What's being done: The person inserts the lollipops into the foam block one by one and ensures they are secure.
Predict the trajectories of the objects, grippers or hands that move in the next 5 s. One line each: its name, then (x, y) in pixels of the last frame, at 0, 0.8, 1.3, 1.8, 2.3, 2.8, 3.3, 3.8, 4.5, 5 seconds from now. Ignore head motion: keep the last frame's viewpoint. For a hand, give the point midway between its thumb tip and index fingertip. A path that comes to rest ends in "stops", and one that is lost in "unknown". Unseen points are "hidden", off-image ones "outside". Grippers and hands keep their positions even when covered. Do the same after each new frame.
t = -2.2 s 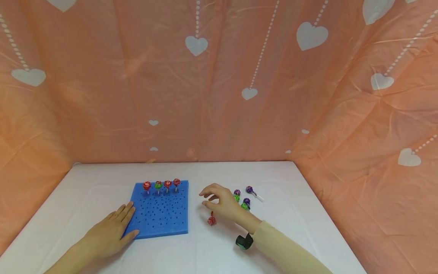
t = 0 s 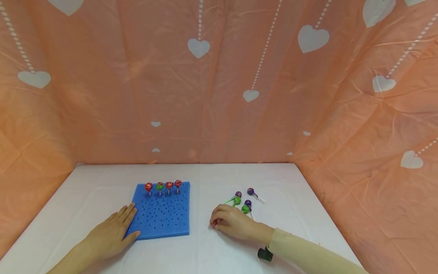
red lollipop: (214, 223) (204, 205) (198, 194) (193, 185) (188, 183) stops
right hand: (210, 226) (200, 206) (194, 193) (190, 184) (186, 180) (183, 182) (183, 184) (186, 184) (215, 190) (236, 190)

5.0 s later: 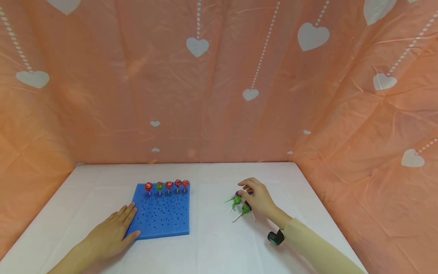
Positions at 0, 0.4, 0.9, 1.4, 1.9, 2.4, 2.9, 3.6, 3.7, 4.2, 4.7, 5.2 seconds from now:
purple lollipop: (250, 190) (250, 190) (250, 190) (250, 190) (250, 188) (238, 183) (222, 183) (202, 186) (199, 187) (189, 190) (184, 192) (181, 194)
right hand: (236, 189) (246, 187) (246, 188) (246, 190) (245, 188) (233, 184) (218, 183) (199, 186) (196, 187) (185, 190) (180, 192) (177, 195)

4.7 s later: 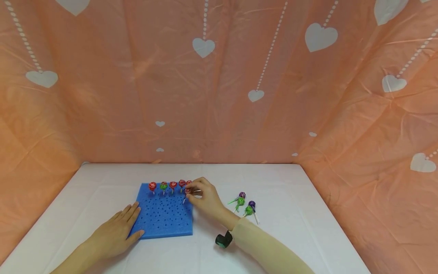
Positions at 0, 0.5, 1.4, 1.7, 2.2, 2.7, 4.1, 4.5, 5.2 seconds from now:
purple lollipop: (253, 205) (253, 205) (253, 205) (253, 205) (253, 205) (253, 205) (253, 203) (252, 196) (232, 185)
right hand: (183, 192) (180, 195) (193, 193) (208, 191) (235, 192) (249, 196) (249, 202) (247, 193) (229, 185)

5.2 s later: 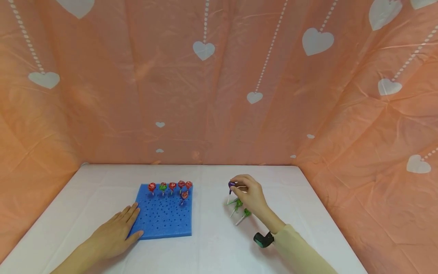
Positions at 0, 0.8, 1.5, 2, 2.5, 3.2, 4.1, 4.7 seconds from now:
purple lollipop: (231, 186) (203, 181) (182, 184) (179, 190) (177, 192) (177, 196) stops
right hand: (228, 186) (200, 181) (180, 184) (174, 190) (173, 193) (172, 197) (190, 193) (226, 191)

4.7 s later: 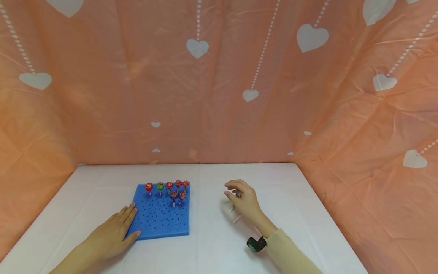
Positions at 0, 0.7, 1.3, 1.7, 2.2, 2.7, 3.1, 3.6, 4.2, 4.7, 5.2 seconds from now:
green lollipop: (244, 210) (244, 210) (244, 210) (244, 210) (243, 207) (229, 198) (216, 194) (199, 191) (178, 188) (170, 189) (167, 193)
right hand: (222, 190) (240, 201) (239, 207) (239, 208) (238, 205) (225, 196) (212, 194) (195, 190) (173, 188) (163, 190) (161, 194)

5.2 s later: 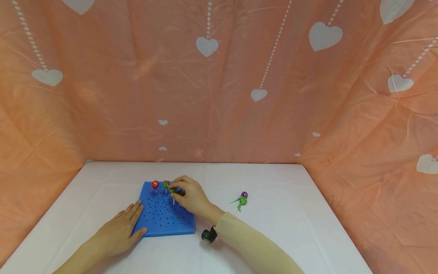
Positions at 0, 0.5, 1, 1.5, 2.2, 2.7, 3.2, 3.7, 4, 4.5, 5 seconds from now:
right hand: (167, 192) (166, 193) (166, 196) (167, 196) (198, 186) (230, 188) (241, 196) (238, 201) (237, 202) (237, 201) (231, 198)

